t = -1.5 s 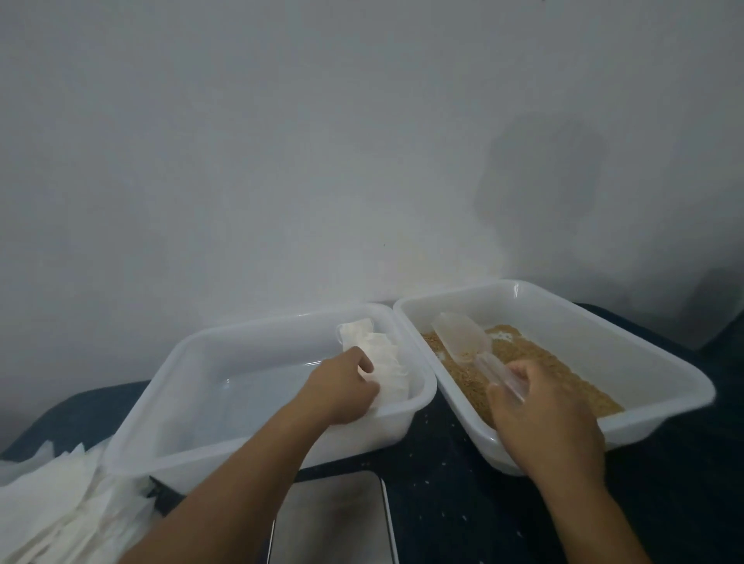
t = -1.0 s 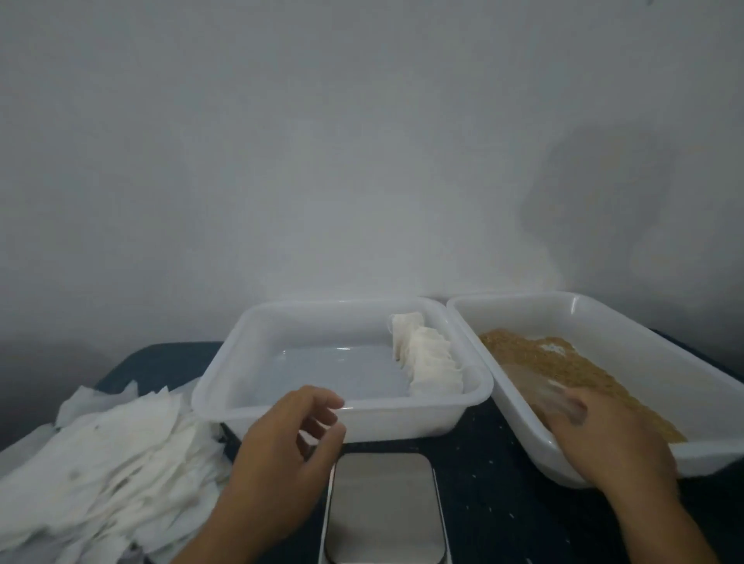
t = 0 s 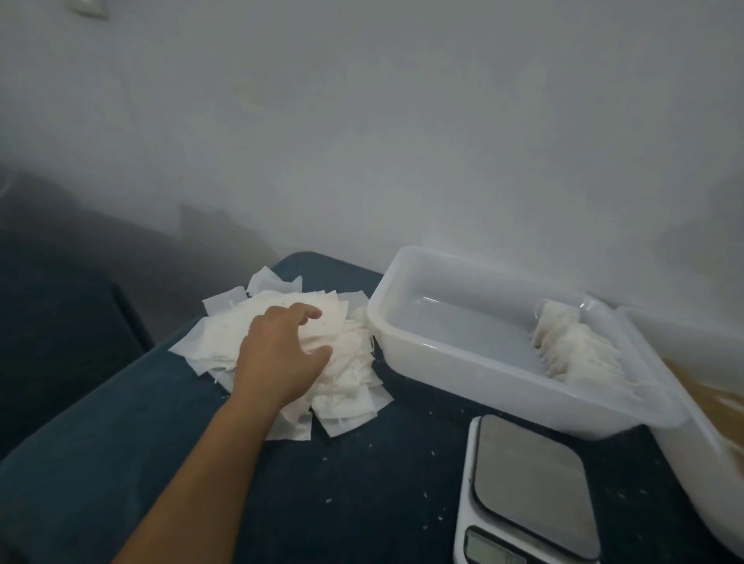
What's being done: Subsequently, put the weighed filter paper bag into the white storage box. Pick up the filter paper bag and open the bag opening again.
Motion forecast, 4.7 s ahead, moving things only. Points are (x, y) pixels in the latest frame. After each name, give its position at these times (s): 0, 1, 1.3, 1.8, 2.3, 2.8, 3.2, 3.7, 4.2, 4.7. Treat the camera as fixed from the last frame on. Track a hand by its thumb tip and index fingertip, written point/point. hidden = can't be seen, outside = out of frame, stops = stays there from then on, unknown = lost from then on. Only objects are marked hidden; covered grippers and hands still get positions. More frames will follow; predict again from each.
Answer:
white drawstring filter paper bag: hidden hidden (342, 340) (337, 343) (330, 319) (409, 359) (479, 426) (527, 449) (519, 448) (500, 449)

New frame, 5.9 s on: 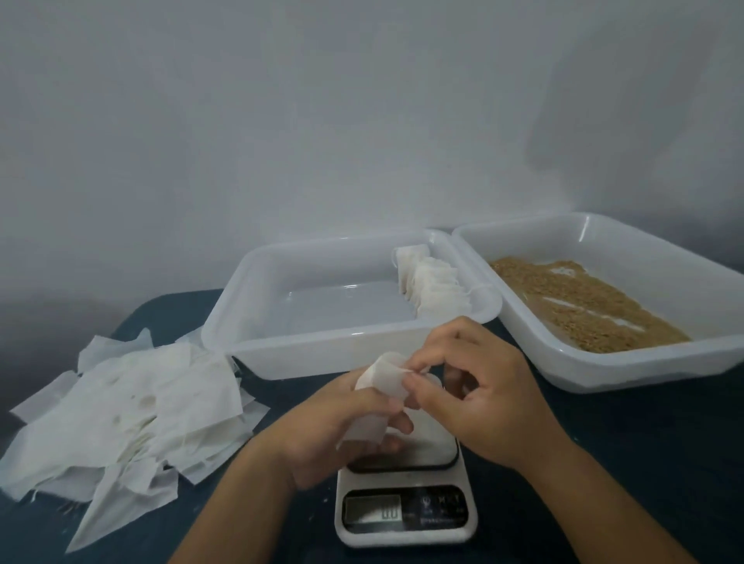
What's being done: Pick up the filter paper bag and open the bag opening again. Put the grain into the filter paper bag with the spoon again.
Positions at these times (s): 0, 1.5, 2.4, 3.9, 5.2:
white drawstring filter paper bag: (377, 395) (366, 404) (366, 402) (389, 366) (386, 373)
left hand: (409, 406)/(428, 377) (403, 405)/(408, 370) (394, 416)/(400, 390) (428, 382)/(402, 361) (414, 378)/(403, 367)
right hand: (408, 378)/(410, 373) (392, 402)/(372, 402) (384, 414)/(373, 405) (501, 289)/(500, 255) (635, 280)/(655, 286)

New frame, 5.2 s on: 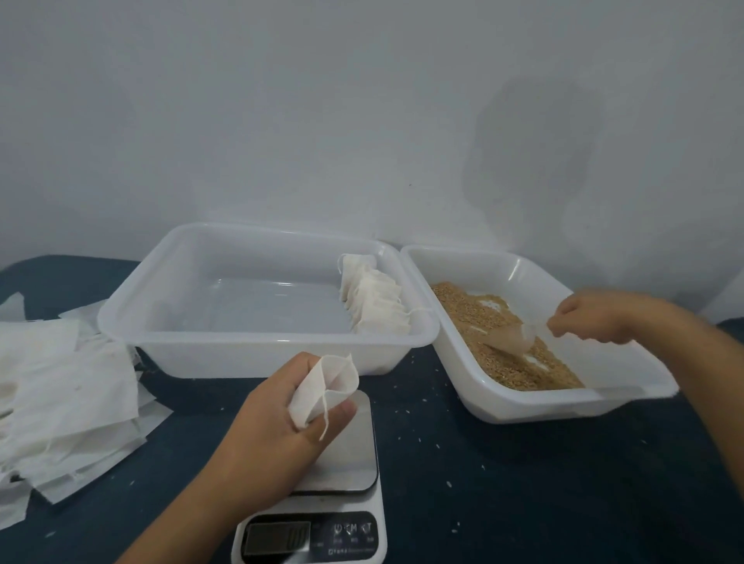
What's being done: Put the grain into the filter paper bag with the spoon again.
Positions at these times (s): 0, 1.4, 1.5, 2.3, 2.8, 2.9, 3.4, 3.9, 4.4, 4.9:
clear plastic scoop: (520, 337) (477, 265) (475, 263) (385, 350) (376, 359) (371, 359) (360, 358) (354, 350) (389, 347) (287, 283)
white drawstring filter paper bag: (321, 392) (324, 389) (316, 382) (284, 366) (307, 381) (307, 383) (308, 384) (304, 382) (293, 371) (290, 374)
left hand: (351, 402)/(339, 386) (350, 397)/(332, 390) (341, 388)/(323, 386) (306, 371)/(284, 370) (323, 392)/(306, 377) (323, 393)/(308, 378) (327, 395)/(311, 379) (322, 392)/(301, 390) (313, 378)/(296, 376) (329, 385)/(321, 389)
right hand: (552, 327)/(565, 334) (493, 297)/(505, 318) (496, 295)/(506, 316) (456, 353)/(438, 349) (436, 346)/(436, 348) (432, 346)/(428, 344) (412, 341)/(416, 335) (407, 334)/(417, 323) (459, 372)/(443, 357) (326, 370)/(339, 366)

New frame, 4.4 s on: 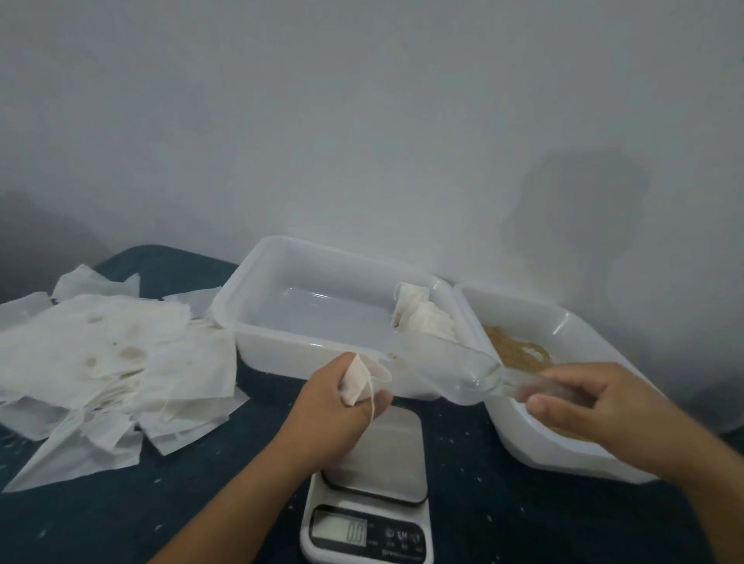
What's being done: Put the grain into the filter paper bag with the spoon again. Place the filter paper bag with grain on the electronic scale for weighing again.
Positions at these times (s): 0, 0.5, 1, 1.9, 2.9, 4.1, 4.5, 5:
clear plastic scoop: (471, 373) (379, 304) (411, 278) (484, 278) (425, 298) (460, 297) (469, 308) (543, 358)
white drawstring filter paper bag: (363, 381) (362, 383) (392, 403) (403, 392) (399, 417) (383, 437) stops
left hand: (385, 390)/(369, 386) (400, 399)/(394, 401) (428, 426)/(436, 412) (427, 401)/(441, 389) (395, 394)/(397, 401) (331, 345)/(331, 365) (355, 379)/(345, 397) (351, 398)/(351, 405)
right hand: (544, 404)/(514, 391) (408, 384)/(415, 383) (415, 378)/(431, 383) (443, 369)/(474, 378) (428, 388)/(450, 399) (461, 361)/(467, 366) (476, 357)/(491, 349) (557, 381)/(576, 397)

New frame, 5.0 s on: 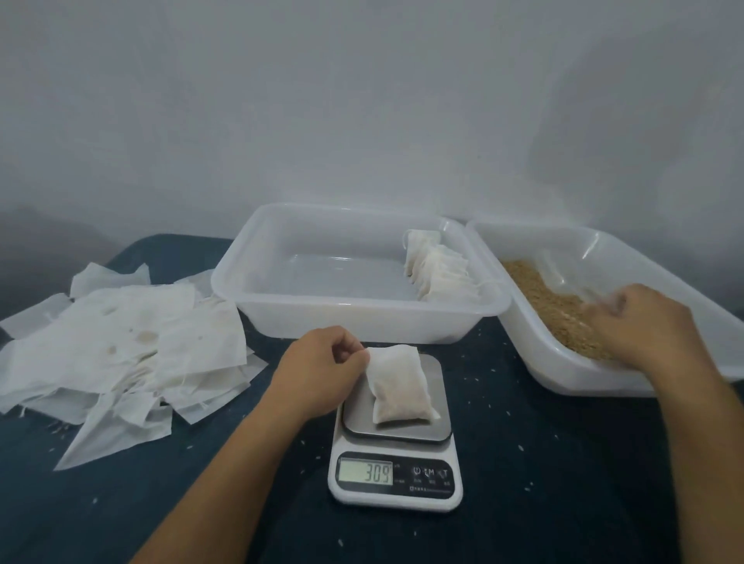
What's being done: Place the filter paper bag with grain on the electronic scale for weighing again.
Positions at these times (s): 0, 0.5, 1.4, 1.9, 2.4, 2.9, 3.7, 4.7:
clear plastic scoop: (566, 283) (549, 321) (534, 303) stops
white drawstring filter paper bag: (399, 384) (399, 364) (399, 348) (480, 250) (534, 234) (542, 232) (545, 233) (473, 322)
left hand: (362, 351)/(363, 358) (377, 329)/(377, 340) (382, 312)/(387, 313) (484, 265)/(476, 257) (530, 243)/(522, 234) (536, 240)/(534, 226) (540, 242)/(541, 226) (467, 300)/(461, 301)
right hand: (582, 304)/(606, 318) (554, 331)/(573, 351) (398, 327)/(407, 336) (505, 240)/(501, 244) (560, 234)/(552, 237) (564, 239)/(561, 242) (565, 238)/(557, 241) (464, 293)/(466, 287)

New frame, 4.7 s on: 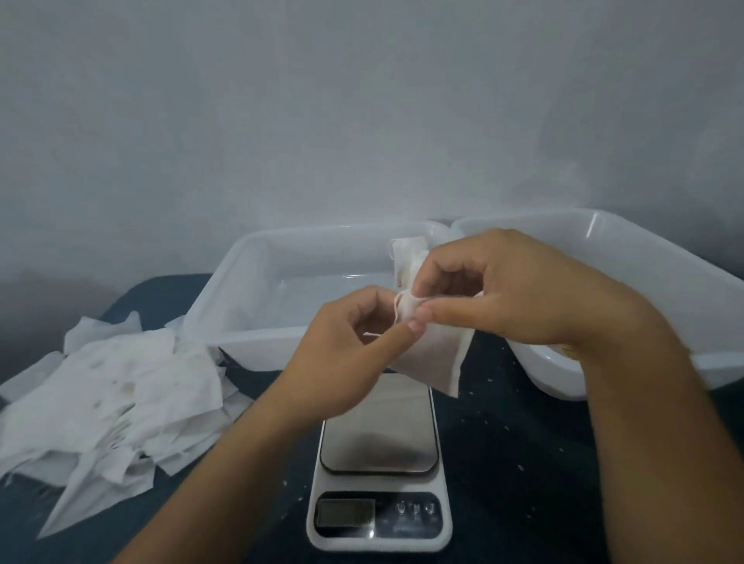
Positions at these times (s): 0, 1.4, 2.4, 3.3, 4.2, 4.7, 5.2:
white drawstring filter paper bag: (431, 343) (369, 403) (367, 404) (367, 382) (531, 212) (530, 219) (531, 222)
left hand: (423, 320)/(419, 321) (295, 352)/(300, 366) (344, 375)/(342, 385) (362, 368)/(363, 352) (489, 224)/(496, 222) (488, 232)/(496, 227) (492, 236)/(496, 229)
right hand: (416, 313)/(416, 308) (403, 333)/(396, 309) (350, 344)/(337, 327) (367, 361)/(368, 351) (542, 211)/(546, 225) (538, 219)/(545, 231) (536, 223)/(543, 236)

